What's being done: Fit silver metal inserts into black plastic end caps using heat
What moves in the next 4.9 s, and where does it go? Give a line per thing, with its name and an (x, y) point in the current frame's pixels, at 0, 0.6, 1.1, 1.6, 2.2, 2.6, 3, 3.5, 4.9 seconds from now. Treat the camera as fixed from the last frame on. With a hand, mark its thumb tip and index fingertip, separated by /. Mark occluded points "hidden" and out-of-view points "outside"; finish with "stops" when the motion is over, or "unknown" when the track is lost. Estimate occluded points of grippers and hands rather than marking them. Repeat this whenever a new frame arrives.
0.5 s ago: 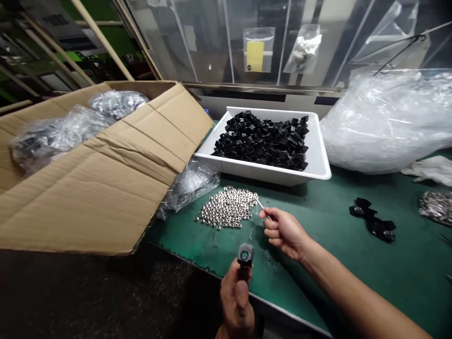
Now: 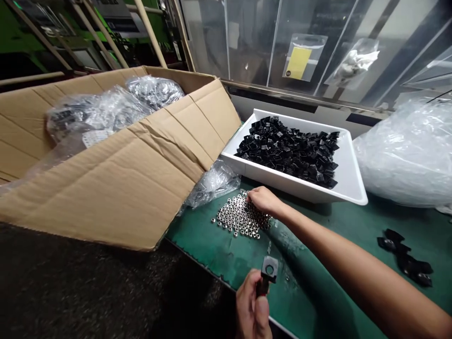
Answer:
red-handled pliers: (263, 287) (264, 288) (259, 274) (287, 186) (409, 246) (412, 237) (406, 235) (410, 231) (413, 223)
metal hex key: (268, 207) (246, 190) (280, 203) (381, 283) outside outside outside outside outside
black plastic end cap: (270, 268) (271, 269) (263, 256) hidden hidden hidden hidden hidden hidden
black end cap with silver insert: (386, 243) (386, 243) (386, 243) (386, 243) (386, 243) (386, 243) (386, 243) (390, 231) (390, 227)
left hand: (259, 303)/(254, 276) (260, 301)/(257, 277) (257, 287)/(261, 274) (294, 165)/(294, 186) (424, 262)/(388, 234) (414, 246)/(400, 226) (408, 243)/(391, 225) (424, 243)/(390, 220) (427, 234)/(393, 211)
right hand: (243, 194)/(246, 198) (244, 194)/(250, 201) (286, 207)/(284, 222) (393, 300)/(375, 301) outside outside outside outside outside

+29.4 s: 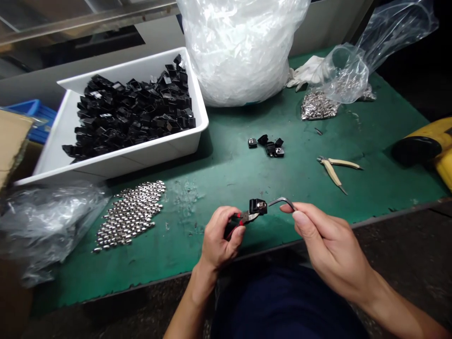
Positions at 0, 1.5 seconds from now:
metal hex key: (289, 202) (281, 207)
right hand: (296, 218)/(281, 210) (284, 223)/(272, 217)

